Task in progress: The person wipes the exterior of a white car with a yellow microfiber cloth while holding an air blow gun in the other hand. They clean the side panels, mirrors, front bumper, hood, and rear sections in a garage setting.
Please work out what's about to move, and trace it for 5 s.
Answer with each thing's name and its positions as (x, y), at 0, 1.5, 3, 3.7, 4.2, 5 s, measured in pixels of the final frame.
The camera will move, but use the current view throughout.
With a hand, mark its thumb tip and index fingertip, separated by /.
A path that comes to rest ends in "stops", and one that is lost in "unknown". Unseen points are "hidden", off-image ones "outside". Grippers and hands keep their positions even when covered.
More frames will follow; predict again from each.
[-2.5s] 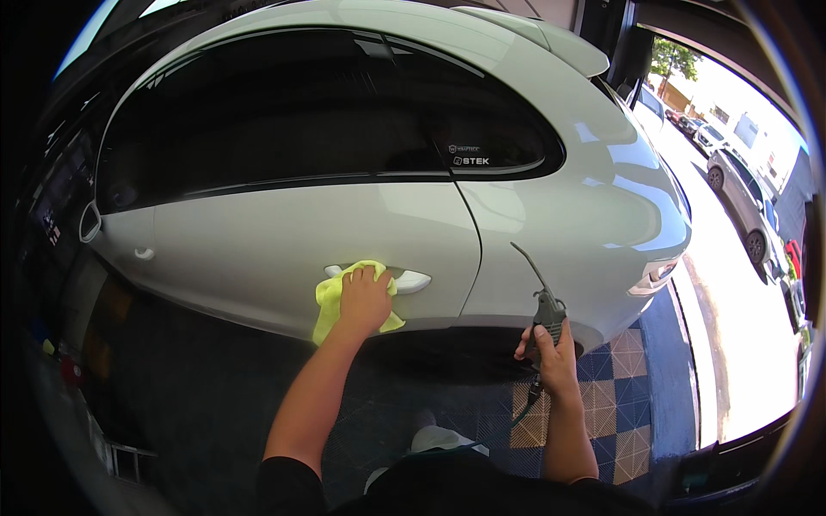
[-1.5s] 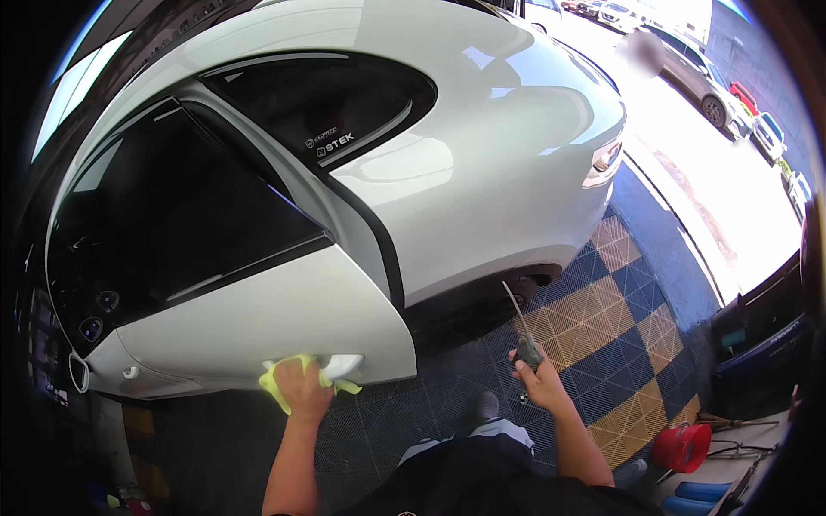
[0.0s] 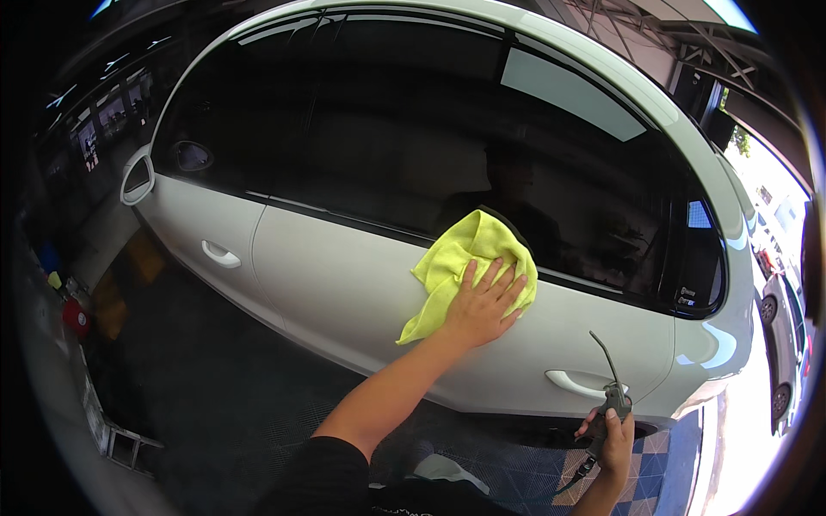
yellow microfiber cloth: (467, 268) (193, 69) (147, 174) (158, 158) (145, 161) (168, 210)
gray air blow gun: (616, 404) (210, 104) (117, 183) (112, 205) (123, 186) (129, 242)
teal air hose: (565, 488) (169, 203) (90, 228) (88, 248) (102, 215) hidden
left hand: (515, 312)/(521, 275) (204, 61)/(207, 45) (156, 157)/(164, 160) (166, 162)/(165, 149) (149, 164)/(152, 156) (164, 227)/(168, 222)
right hand: (609, 404)/(601, 399) (203, 105)/(224, 103) (108, 189)/(120, 187) (107, 205)/(116, 204) (120, 187)/(128, 186) (126, 239)/(133, 244)

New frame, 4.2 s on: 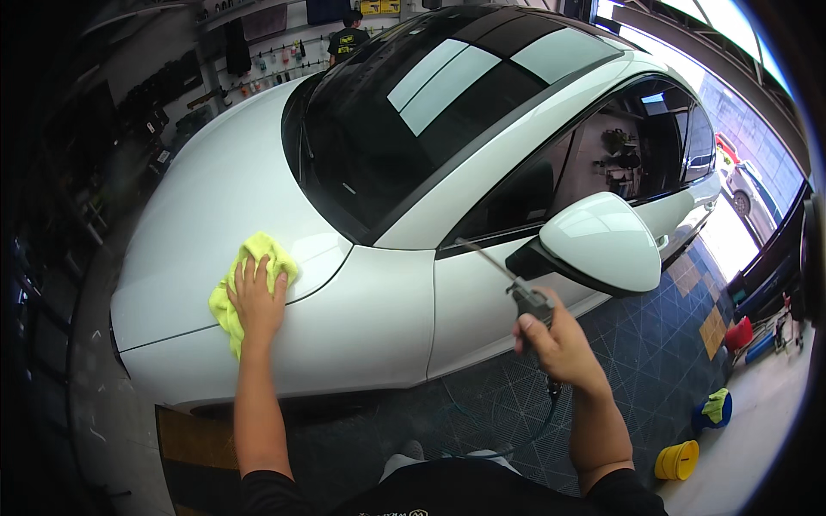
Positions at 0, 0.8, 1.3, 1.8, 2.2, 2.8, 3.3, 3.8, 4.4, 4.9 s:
yellow microfiber cloth: (252, 281) (456, 308) (534, 285) (634, 219) (663, 212) (686, 182) (702, 178) (705, 172) (706, 188) (716, 303)
gray air blow gun: (532, 304) (571, 371) (663, 361) (706, 309) (712, 292) (720, 240) (712, 226) (717, 209) (716, 222) (715, 244)
teal air hose: (537, 431) hidden hidden (682, 345) (708, 328) (722, 273) (722, 248) (722, 230) hidden hidden
left hand: (285, 275)/(267, 256) (479, 332)/(492, 317) (540, 294)/(553, 284) (644, 234)/(650, 222) (669, 225)/(672, 222) (690, 189)/(691, 184) (706, 184)/(706, 181) (706, 175)/(706, 172) (709, 195)/(709, 189) (713, 295)/(709, 303)
right hand: (519, 321)/(517, 301) (563, 379)/(566, 369) (663, 368)/(659, 361) (706, 310)/(703, 309) (713, 292)/(711, 293) (721, 241)/(719, 242) (713, 226)/(712, 228) (717, 209)/(715, 210) (717, 222)/(714, 221) (718, 249)/(714, 248)

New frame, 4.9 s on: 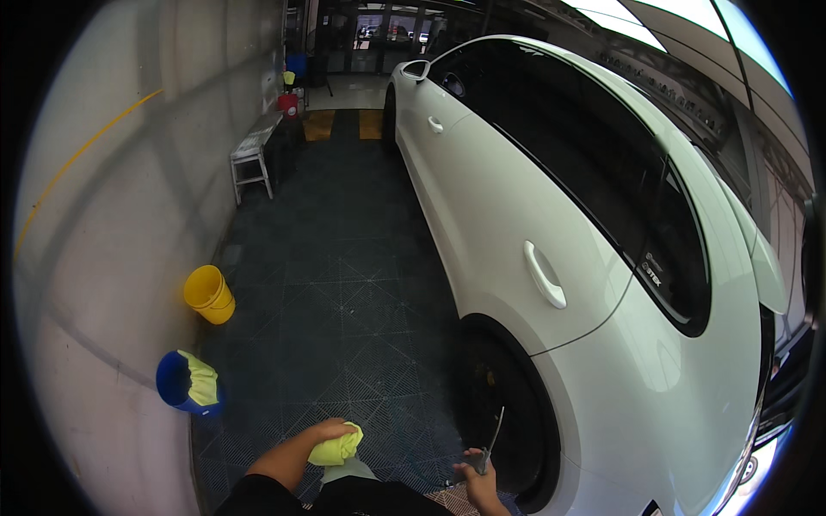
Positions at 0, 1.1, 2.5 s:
yellow microfiber cloth: (336, 446) (210, 207) (306, 56)
gray air blow gun: (479, 462) (348, 113) (367, 61)
teal air hose: hidden (296, 164) (331, 59)
left hand: (357, 430)/(350, 431) (194, 198)/(198, 201) (306, 48)/(306, 49)
right hand: (461, 465)/(468, 451) (342, 116)/(340, 115) (365, 62)/(366, 61)

